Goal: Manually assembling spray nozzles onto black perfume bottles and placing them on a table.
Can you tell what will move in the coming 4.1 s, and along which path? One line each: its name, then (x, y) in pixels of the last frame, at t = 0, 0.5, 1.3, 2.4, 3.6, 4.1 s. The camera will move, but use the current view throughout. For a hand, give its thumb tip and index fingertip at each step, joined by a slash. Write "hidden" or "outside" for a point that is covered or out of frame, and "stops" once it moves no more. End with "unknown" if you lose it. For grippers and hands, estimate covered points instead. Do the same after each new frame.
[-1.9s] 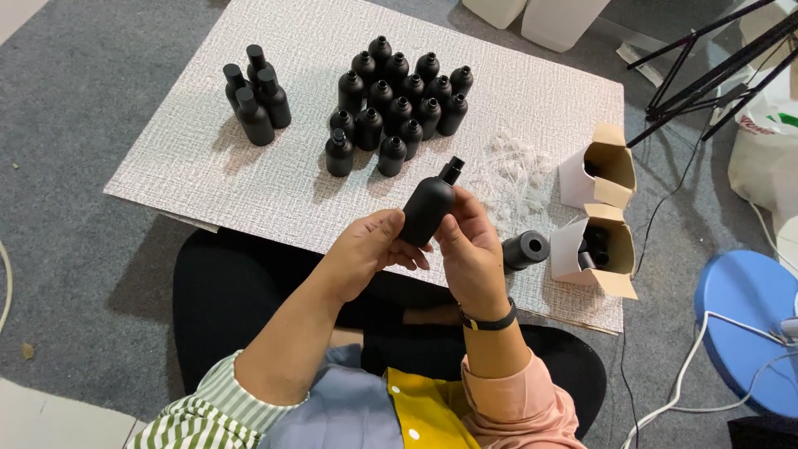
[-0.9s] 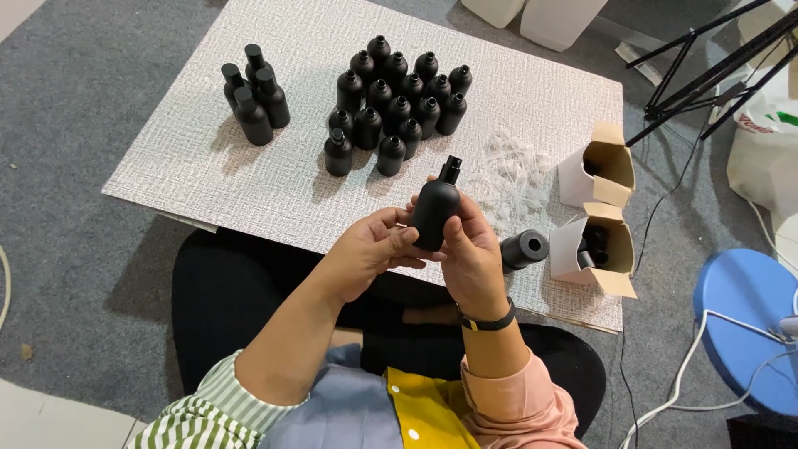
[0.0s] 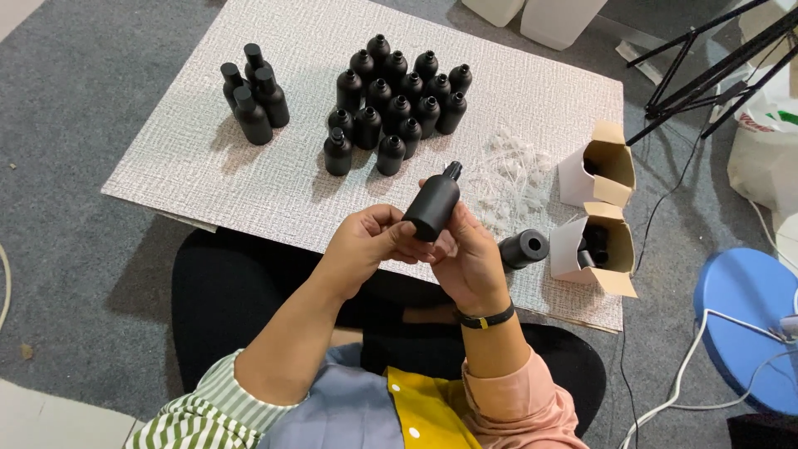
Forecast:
black perfume bottle with spray nozzle: (433, 206) (437, 208) (443, 210) (439, 207) (432, 208) (420, 216)
left hand: (414, 224)/(412, 233) (407, 212)/(422, 237) (406, 219)/(435, 244) (419, 228)/(428, 214) (426, 242)/(420, 209) (430, 261)/(426, 215)
right hand: (463, 202)/(430, 180) (463, 216)/(461, 204) (477, 217)/(466, 187) (463, 219)/(445, 185) (440, 230)/(447, 188) (417, 232)/(431, 206)

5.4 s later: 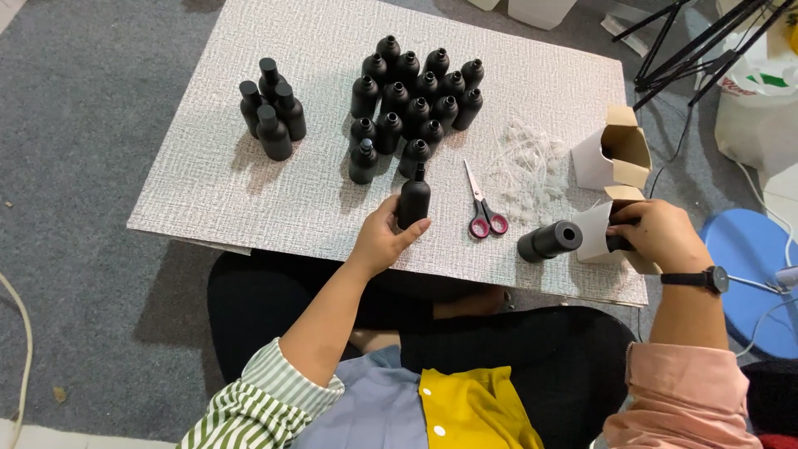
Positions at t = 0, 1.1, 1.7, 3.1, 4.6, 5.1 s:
black perfume bottle with spray nozzle: (414, 203) (414, 198) (423, 208) (424, 222) (426, 225) (436, 226)
black bottle cap: (617, 241) (613, 197) (492, 193) (480, 216) (482, 223) (487, 218)
left hand: (428, 226)/(420, 204) (426, 225)/(416, 196) (432, 236)/(422, 195) (410, 216)/(406, 210) (411, 205)/(403, 230) (428, 220)/(414, 233)
right hand: (616, 234)/(618, 225) (617, 196)/(612, 164) (501, 201)/(498, 181) (486, 220)/(490, 207) (491, 221)/(482, 209) (495, 214)/(483, 208)

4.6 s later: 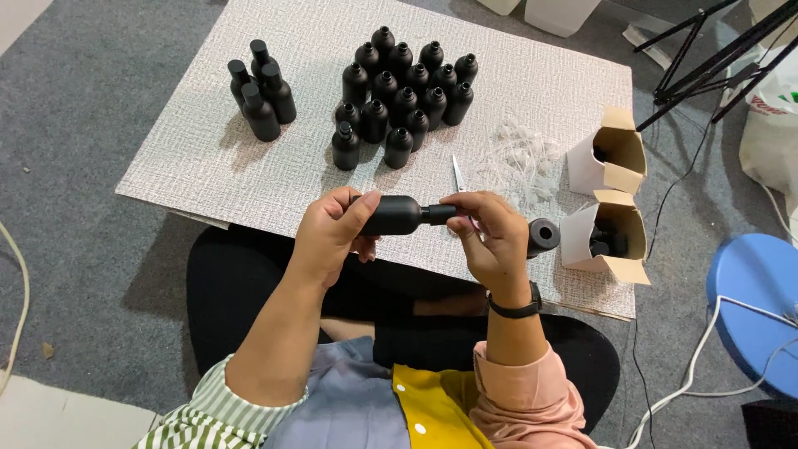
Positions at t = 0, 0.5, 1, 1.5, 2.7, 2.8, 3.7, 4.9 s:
black perfume bottle with spray nozzle: (390, 215) (401, 217) (427, 197) (445, 213) (453, 235) (453, 234) (446, 221) (447, 224)
black bottle cap: (443, 215) (452, 212) (451, 153) (447, 158) (459, 178) (455, 177) (451, 176) (450, 171)
left hand: (374, 192)/(367, 218) (392, 209)/(379, 222) (426, 216)/(414, 203) (462, 160)/(466, 131) (457, 160)/(479, 163) (446, 154)/(469, 162) (453, 165)/(470, 161) (436, 151)/(470, 153)
right hand: (451, 213)/(445, 201) (460, 207)/(449, 201) (434, 214)/(431, 185) (437, 228)/(447, 196) (488, 230)/(433, 223) (487, 224)/(434, 224) (440, 229)/(441, 191) (476, 216)/(427, 215)

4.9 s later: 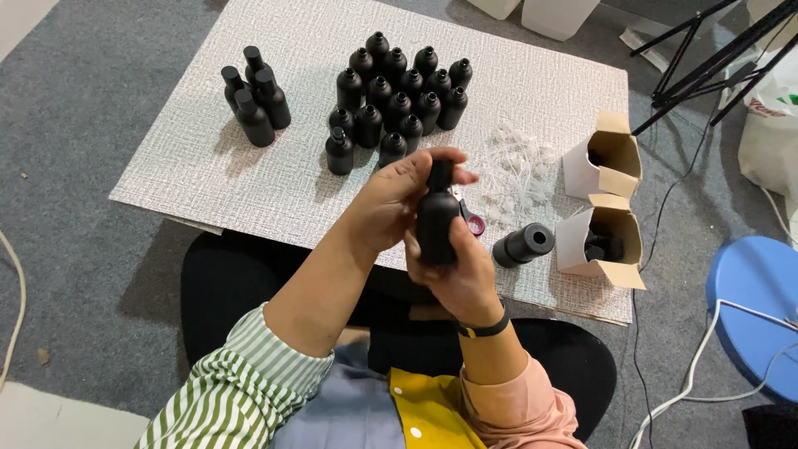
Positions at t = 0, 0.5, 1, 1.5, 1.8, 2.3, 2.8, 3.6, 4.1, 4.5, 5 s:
black perfume bottle with spray nozzle: (438, 226) (430, 225) (430, 235) (431, 247) (443, 230) (442, 227) (446, 241) (450, 226) (417, 209) (401, 199) (395, 207)
black bottle cap: (440, 173) (417, 182) (416, 199) (421, 206) (443, 179) (443, 186) (452, 193) (475, 178) (465, 193) (445, 210) (435, 226)
left hand: (426, 153)/(460, 155) (448, 104)/(469, 108) (446, 119)/(453, 145) (465, 138)/(434, 158) (440, 140)/(449, 144) (449, 178)/(462, 165) (455, 182)/(473, 176) (438, 183)/(460, 135) (412, 221)/(413, 212) (387, 183)/(392, 190) (386, 178)/(392, 181)
right hand: (467, 218)/(418, 217) (417, 234)/(430, 197) (425, 240)/(422, 208) (456, 237)/(415, 214) (458, 225)/(430, 205) (434, 231)/(438, 201) (470, 232)/(435, 219) (482, 224)/(437, 207) (462, 209)/(486, 161) (427, 218)/(445, 192) (420, 231)/(430, 208)

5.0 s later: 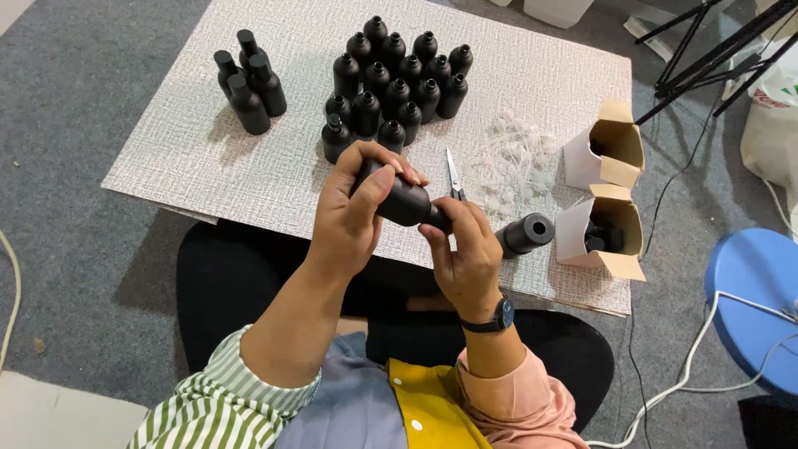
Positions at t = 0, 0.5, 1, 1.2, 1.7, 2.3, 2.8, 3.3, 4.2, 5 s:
black perfume bottle with spray nozzle: (397, 197) (396, 209) (391, 213) (399, 196) (429, 206) (411, 235) (410, 255) (411, 252) (427, 211) (420, 223)
black bottle cap: (438, 217) (440, 233) (428, 244) (440, 230) (474, 193) (461, 215) (458, 254) (455, 250) (470, 195) (428, 180)
left hand: (388, 167)/(394, 170) (404, 193)/(405, 187) (410, 204)/(409, 198) (394, 179)/(403, 178) (417, 199)/(429, 184) (406, 208)/(415, 232) (419, 225)/(423, 256) (426, 248)/(416, 254) (439, 234)/(423, 192) (432, 162)/(442, 154)
right hand: (422, 222)/(432, 198) (437, 240)/(424, 224) (441, 227)/(416, 238) (449, 208)/(431, 199) (471, 199)/(489, 178) (454, 227)/(460, 191) (468, 251)/(466, 253) (474, 224)/(465, 256) (473, 199)/(462, 191) (429, 216)/(415, 206)

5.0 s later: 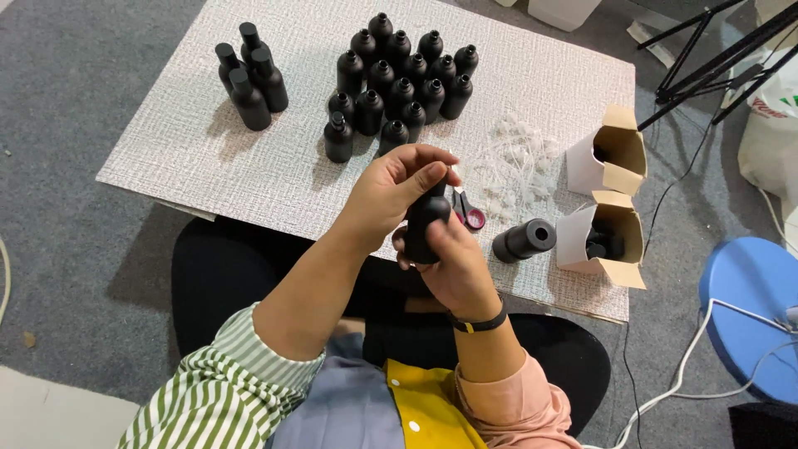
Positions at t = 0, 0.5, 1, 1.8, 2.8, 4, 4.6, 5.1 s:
black perfume bottle with spray nozzle: (426, 227) (427, 231) (434, 245) (431, 242) (431, 239) (376, 214) (381, 219) (394, 223)
black bottle cap: (435, 185) (436, 184) (443, 193) (423, 195) (438, 198) (419, 230) (414, 245) (444, 241)
left hand: (441, 166)/(450, 159) (435, 165)/(453, 176) (444, 169)/(460, 179) (429, 125)/(462, 113) (449, 192)/(455, 172) (385, 205)/(369, 215) (393, 235)/(371, 214) (394, 194)/(380, 228)
right hand: (436, 221)/(421, 210) (445, 217)/(423, 220) (465, 227)/(426, 231) (427, 238)/(411, 220) (440, 235)/(421, 216) (407, 237)/(408, 217) (423, 225)/(405, 246) (433, 242)/(432, 226)

